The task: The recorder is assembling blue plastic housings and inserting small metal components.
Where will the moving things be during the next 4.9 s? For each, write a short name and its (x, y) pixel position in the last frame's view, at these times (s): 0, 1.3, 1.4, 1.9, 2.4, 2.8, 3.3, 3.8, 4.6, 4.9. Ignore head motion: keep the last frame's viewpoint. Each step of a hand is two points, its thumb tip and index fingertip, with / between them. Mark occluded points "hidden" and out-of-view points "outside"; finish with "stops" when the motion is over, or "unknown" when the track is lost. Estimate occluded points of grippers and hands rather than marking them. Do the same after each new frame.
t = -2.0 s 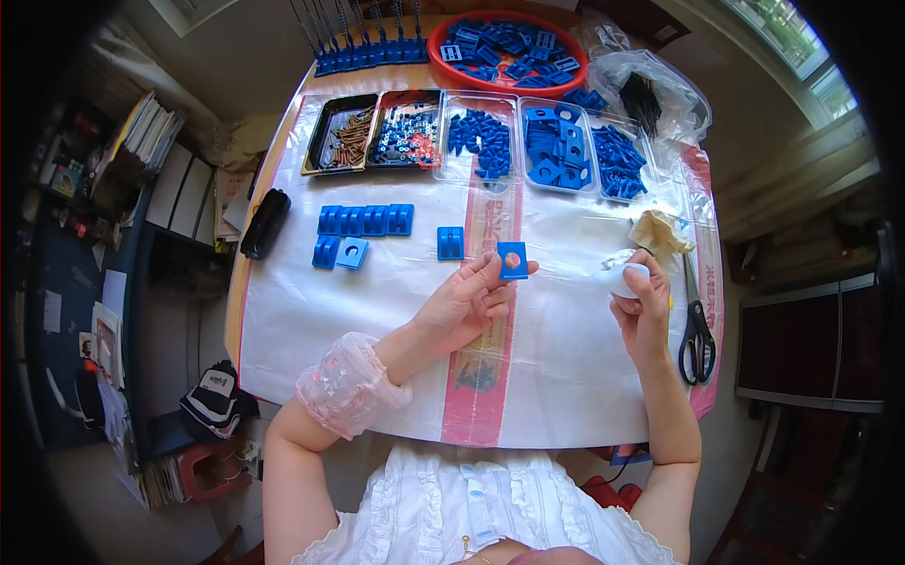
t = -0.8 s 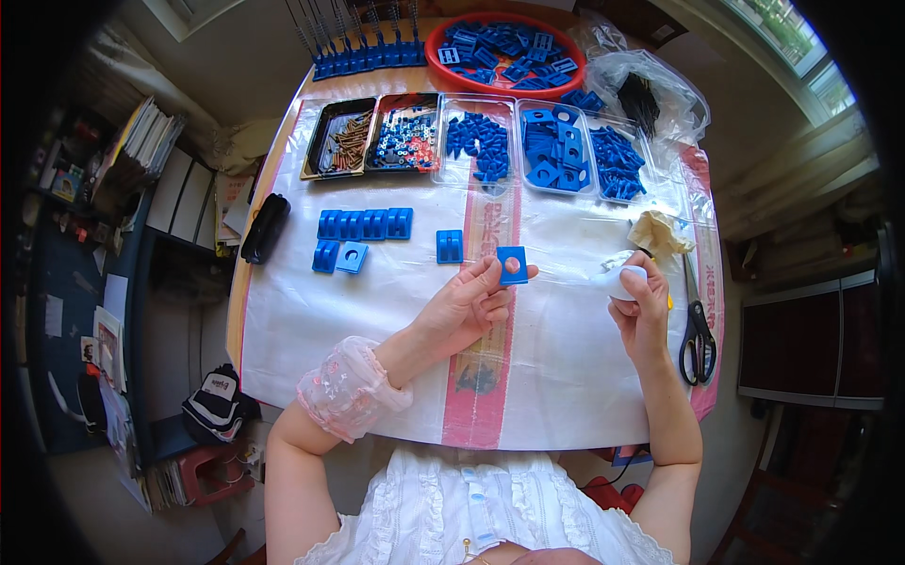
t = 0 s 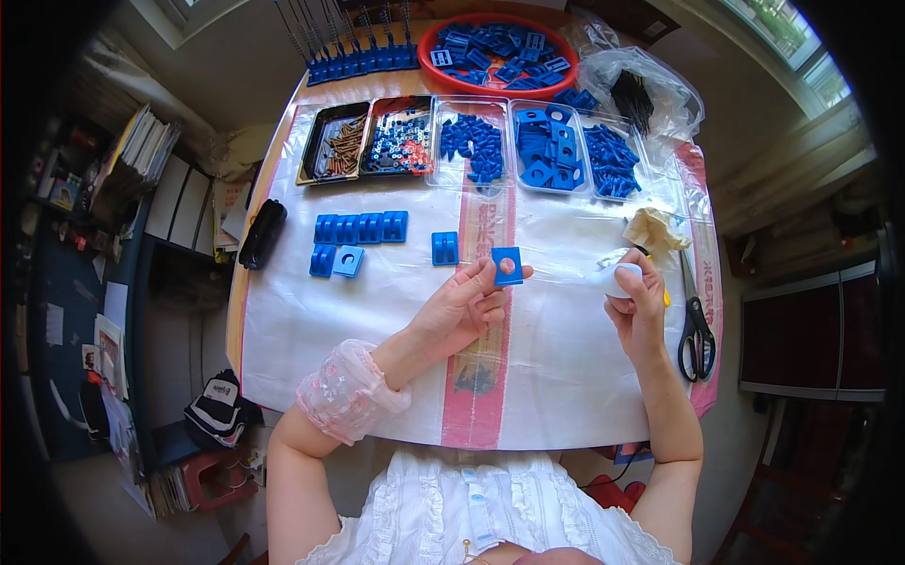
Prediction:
right hand: (618, 269)/(627, 275) (620, 267)/(628, 275) (620, 267)/(628, 275) (626, 265)/(632, 275) (638, 261)/(645, 272) (634, 262)/(641, 271) (634, 261)/(640, 272) (636, 260)/(640, 270) (634, 262)/(641, 273) (646, 255)/(641, 257)

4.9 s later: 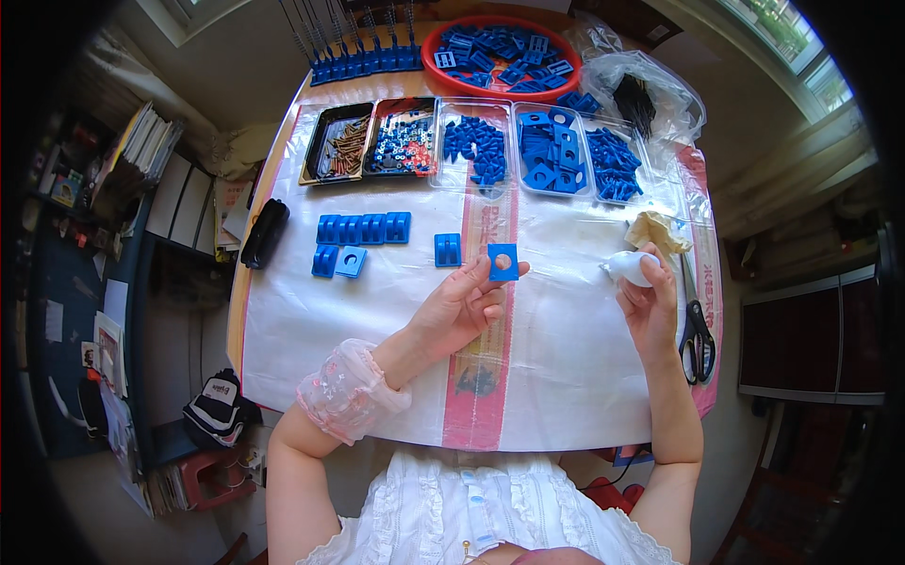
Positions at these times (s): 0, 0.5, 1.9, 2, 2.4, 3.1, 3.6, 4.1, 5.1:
small white glue bottle: (632, 267) (634, 250) (580, 232) stops
right hand: (647, 258)/(642, 260) (628, 256)/(634, 241) (573, 241)/(583, 224) (574, 241)/(584, 225) (577, 244)/(588, 224) (565, 299)/(578, 263) (511, 306)/(526, 211) (500, 301)/(492, 230) (507, 301)/(491, 244)

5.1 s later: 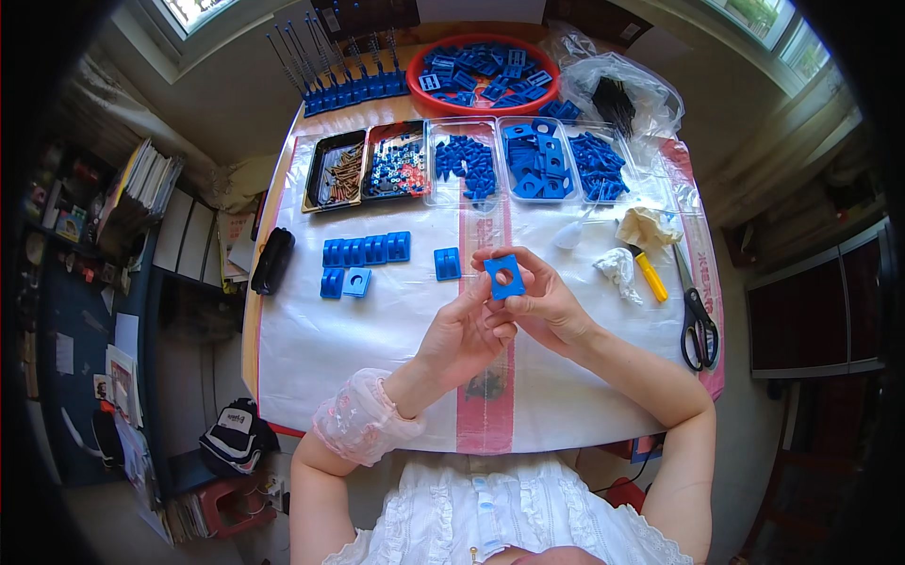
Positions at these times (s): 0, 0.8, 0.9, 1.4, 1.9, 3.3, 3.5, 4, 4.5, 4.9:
blue square plate with round hole: (505, 277) (507, 274) (507, 274) (507, 275) (508, 273) (549, 298) (560, 295) (547, 313) (552, 288) (533, 296)
blue ribbed plastic housing: (447, 263) (447, 263) (447, 263) (447, 263) (447, 263) (447, 263) (447, 263) (447, 261) (508, 275) (515, 293)
left hand: (481, 270)/(503, 274) (481, 268)/(506, 269) (481, 270)/(505, 270) (479, 272)/(506, 271) (484, 273)/(518, 276) (520, 308)/(538, 315) (459, 257)/(450, 254) (459, 260)/(431, 258) (495, 267)/(516, 269) (502, 290)/(526, 283)
right hand: (506, 305)/(487, 254) (509, 302)/(490, 250) (510, 301)/(490, 247) (510, 301)/(489, 253) (511, 297)/(491, 248) (555, 318)/(554, 284) (562, 316)/(563, 283) (549, 333)/(553, 302) (555, 308)/(558, 276) (542, 317)/(540, 280)

